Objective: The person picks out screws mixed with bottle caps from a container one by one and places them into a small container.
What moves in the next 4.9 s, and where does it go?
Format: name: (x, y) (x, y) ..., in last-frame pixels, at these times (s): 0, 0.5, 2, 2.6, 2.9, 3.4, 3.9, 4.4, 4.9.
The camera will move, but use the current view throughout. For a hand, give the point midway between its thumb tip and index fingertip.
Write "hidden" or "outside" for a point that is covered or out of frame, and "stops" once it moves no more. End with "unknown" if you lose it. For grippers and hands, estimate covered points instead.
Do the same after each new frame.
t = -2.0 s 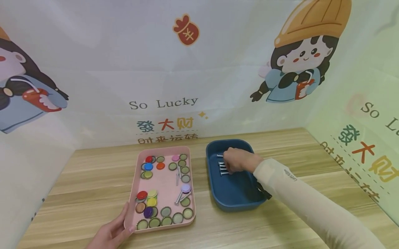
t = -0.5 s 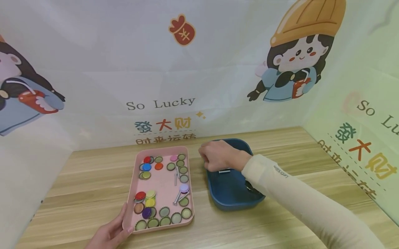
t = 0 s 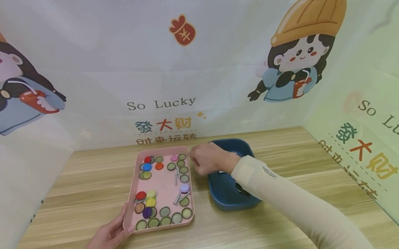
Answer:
right hand: (194, 161) (184, 163) (172, 172) (168, 167) (167, 169) (167, 168) (168, 168) (167, 170) (164, 170)

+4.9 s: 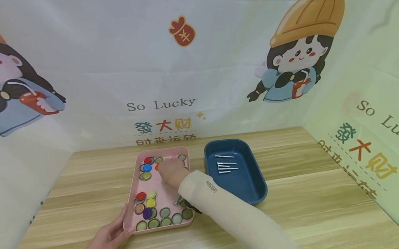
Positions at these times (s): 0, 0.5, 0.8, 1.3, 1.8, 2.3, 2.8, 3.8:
silver screw: hidden hidden hidden hidden hidden (200, 166) (213, 168) (221, 173)
right hand: (164, 170) (167, 170) (171, 168) (177, 168) (185, 170) (198, 165) (209, 167) (218, 171)

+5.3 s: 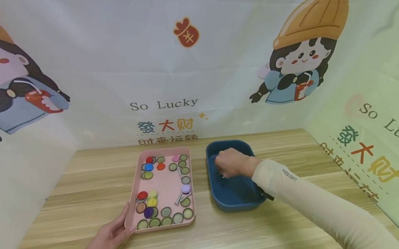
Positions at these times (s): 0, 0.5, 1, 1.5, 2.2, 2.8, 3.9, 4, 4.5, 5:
right hand: (216, 167) (208, 165) (196, 164) (183, 166) (179, 167) (176, 168) (174, 164) stops

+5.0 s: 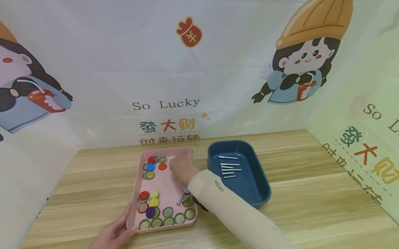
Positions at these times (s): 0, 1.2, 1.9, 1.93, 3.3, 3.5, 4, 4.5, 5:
silver screw: hidden hidden (175, 162) (175, 162) (195, 167) (198, 168) (207, 168) (220, 172) (226, 171)
right hand: (174, 166) (173, 164) (174, 161) (174, 161) (191, 165) (195, 166) (203, 167) (215, 168) (221, 167)

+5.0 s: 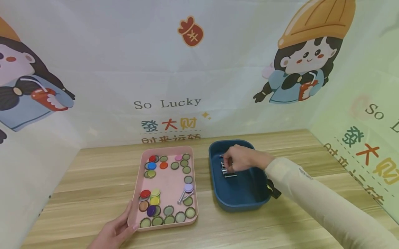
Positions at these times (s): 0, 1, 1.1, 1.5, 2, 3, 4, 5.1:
silver screw: (227, 171) (231, 180) (231, 180) (231, 180) (231, 179) hidden hidden hidden
right hand: (222, 166) (224, 176) (225, 176) (224, 176) (221, 172) (213, 174) (194, 176) (178, 183)

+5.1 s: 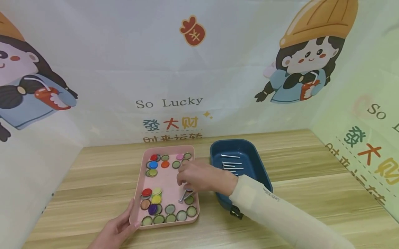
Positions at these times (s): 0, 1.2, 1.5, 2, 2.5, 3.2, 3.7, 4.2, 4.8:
silver screw: (183, 196) (183, 196) (183, 196) (183, 198) (182, 199) (183, 196) (185, 194) (187, 189) (193, 186)
right hand: (179, 182) (180, 186) (182, 187) (181, 190) (181, 189) (185, 186) (185, 184) (187, 181) (194, 179)

